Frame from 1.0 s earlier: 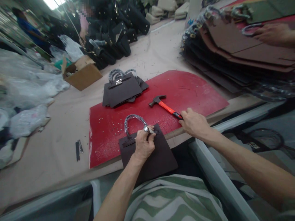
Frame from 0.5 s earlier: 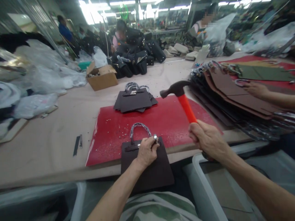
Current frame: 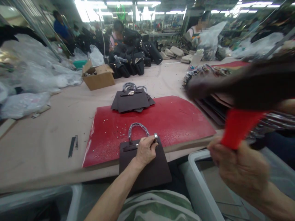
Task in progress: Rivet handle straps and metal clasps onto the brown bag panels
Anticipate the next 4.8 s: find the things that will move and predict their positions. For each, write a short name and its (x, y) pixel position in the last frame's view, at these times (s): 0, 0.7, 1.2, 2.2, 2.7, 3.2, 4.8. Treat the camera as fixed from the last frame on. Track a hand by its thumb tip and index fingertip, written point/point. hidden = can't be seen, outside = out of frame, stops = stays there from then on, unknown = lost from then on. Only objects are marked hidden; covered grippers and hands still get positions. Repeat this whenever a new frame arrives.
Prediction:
claw hammer with orange and black handle: (235, 135) (170, 126) (159, 125) stops
brown bag panel with wrapped handle: (145, 163) (145, 163) (148, 159) (144, 163) (141, 164) (138, 164) (142, 158)
pronged metal punch with white tape: (155, 138) (153, 138) (99, 125) (81, 133) stops
flat dark metal punch: (71, 147) (71, 147) (71, 147) (69, 144) (94, 130) (101, 137) (101, 137)
left hand: (155, 143)/(156, 143) (154, 143)/(156, 142) (108, 128)/(110, 130) (71, 146)/(68, 147) (91, 134)/(85, 135) (129, 148)/(128, 147) (76, 138)/(77, 140)
right hand: (207, 147)/(210, 154) (168, 140)/(167, 133) (153, 145)/(152, 137) (140, 149)/(138, 141) unknown

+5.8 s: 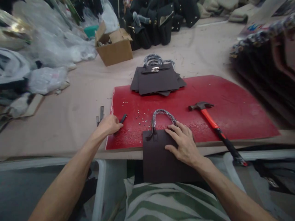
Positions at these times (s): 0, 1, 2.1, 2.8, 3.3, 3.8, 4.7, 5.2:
claw hammer with orange and black handle: (215, 127) (215, 127) (215, 127) (214, 126) (237, 128) (294, 164) (216, 127) (216, 127)
flat dark metal punch: (123, 120) (151, 138) (157, 143) (162, 140) (166, 137) (166, 136) (163, 141) (158, 141)
left hand: (122, 125)/(117, 128) (160, 141)/(160, 137) (164, 143)/(167, 141) (166, 142)/(170, 141) (166, 142)/(170, 140) (166, 142)/(170, 140) (167, 144)/(169, 141) (167, 142)/(167, 139)
right hand: (166, 144)/(166, 130) (165, 147)/(167, 133) (165, 148)/(167, 133) (215, 134)/(219, 132) (233, 135)/(232, 146) (280, 180)/(272, 186) (172, 146)/(172, 131) (172, 146)/(171, 132)

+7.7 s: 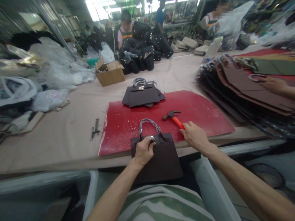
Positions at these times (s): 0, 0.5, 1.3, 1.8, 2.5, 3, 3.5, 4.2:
flat dark metal punch: (152, 139) (112, 126) (92, 131) (81, 134) stops
thin silver hole punch: (92, 132) (92, 132) (92, 132) (111, 134) (143, 136) (146, 139) (152, 139) (152, 139)
left hand: (151, 142)/(153, 140) (117, 126)/(118, 125) unknown
right hand: (179, 129)/(180, 128) (153, 143)/(152, 134) (152, 143)/(151, 134) (152, 146)/(151, 135) (152, 147)/(151, 136) (157, 144)/(154, 133) (179, 130)/(182, 133) unknown

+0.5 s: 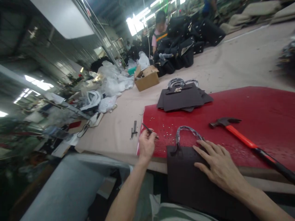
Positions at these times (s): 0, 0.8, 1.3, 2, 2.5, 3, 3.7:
claw hammer with orange and black handle: (249, 144) (249, 144) (249, 144) (249, 144) (249, 144) (256, 156) hidden
brown bag panel with wrapped handle: (198, 175) (196, 175) (197, 181) (201, 183) (201, 182) stops
flat dark metal punch: (150, 131) (133, 132) (125, 133) stops
thin silver hole punch: (132, 133) (132, 133) (148, 137) (184, 148) (188, 152) (196, 155) (195, 154)
right hand: (198, 160)/(195, 148) (196, 159)/(194, 147) (196, 163)/(193, 148) (196, 165)/(194, 149) (203, 163)/(199, 148) (246, 152)/(252, 158) unknown

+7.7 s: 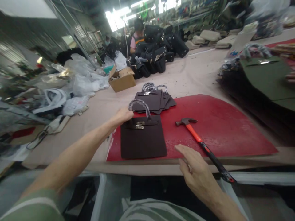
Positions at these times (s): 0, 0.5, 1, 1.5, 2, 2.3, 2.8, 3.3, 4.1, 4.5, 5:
brown bag panel with wrapped handle: (155, 134) (155, 169) (154, 161) (151, 162) (151, 162) (151, 162) (151, 161) (153, 160) (153, 162) stops
pronged metal punch with white tape: (107, 130) (107, 130) (107, 130) (107, 130) (108, 129) (103, 130) (115, 141) (125, 151) (122, 152) (120, 154) (122, 157)
right hand: (182, 157)/(175, 147) (159, 156)/(156, 145) (148, 146)/(146, 140) (148, 148)/(146, 140) (144, 158)/(145, 142) (146, 151)/(146, 143) (146, 151)/(146, 142) (145, 151)/(145, 142) (143, 159)/(146, 143) stops

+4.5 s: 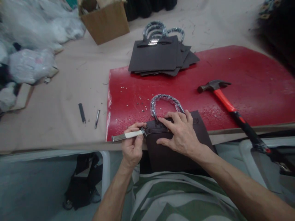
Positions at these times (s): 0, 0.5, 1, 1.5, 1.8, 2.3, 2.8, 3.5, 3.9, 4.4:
brown bag panel with wrapped handle: (179, 143) (178, 143) (178, 142) (178, 142) (178, 142) (177, 144) (176, 145) (174, 142) (176, 146) (179, 156)
pronged metal punch with white tape: (130, 135) (133, 139) (135, 139) (135, 143) (129, 144) (139, 145) (141, 143) (142, 142) (138, 144) (138, 145)
left hand: (141, 135)/(139, 131) (143, 139)/(143, 134) (146, 139)/(145, 134) (145, 140)/(144, 136) (140, 144)/(138, 138) (148, 143)/(147, 144) (150, 143)/(148, 151) (149, 140)/(149, 147) (150, 143)/(151, 142) (158, 147)/(156, 139)
right hand: (157, 140)/(159, 119) (156, 139)/(159, 119) (156, 138)/(159, 119) (155, 136)/(159, 120) (155, 138)/(159, 119) (155, 138)/(157, 117) (155, 140)/(153, 122) (153, 138)/(153, 125) (153, 143)/(152, 123) (161, 142)/(153, 126)

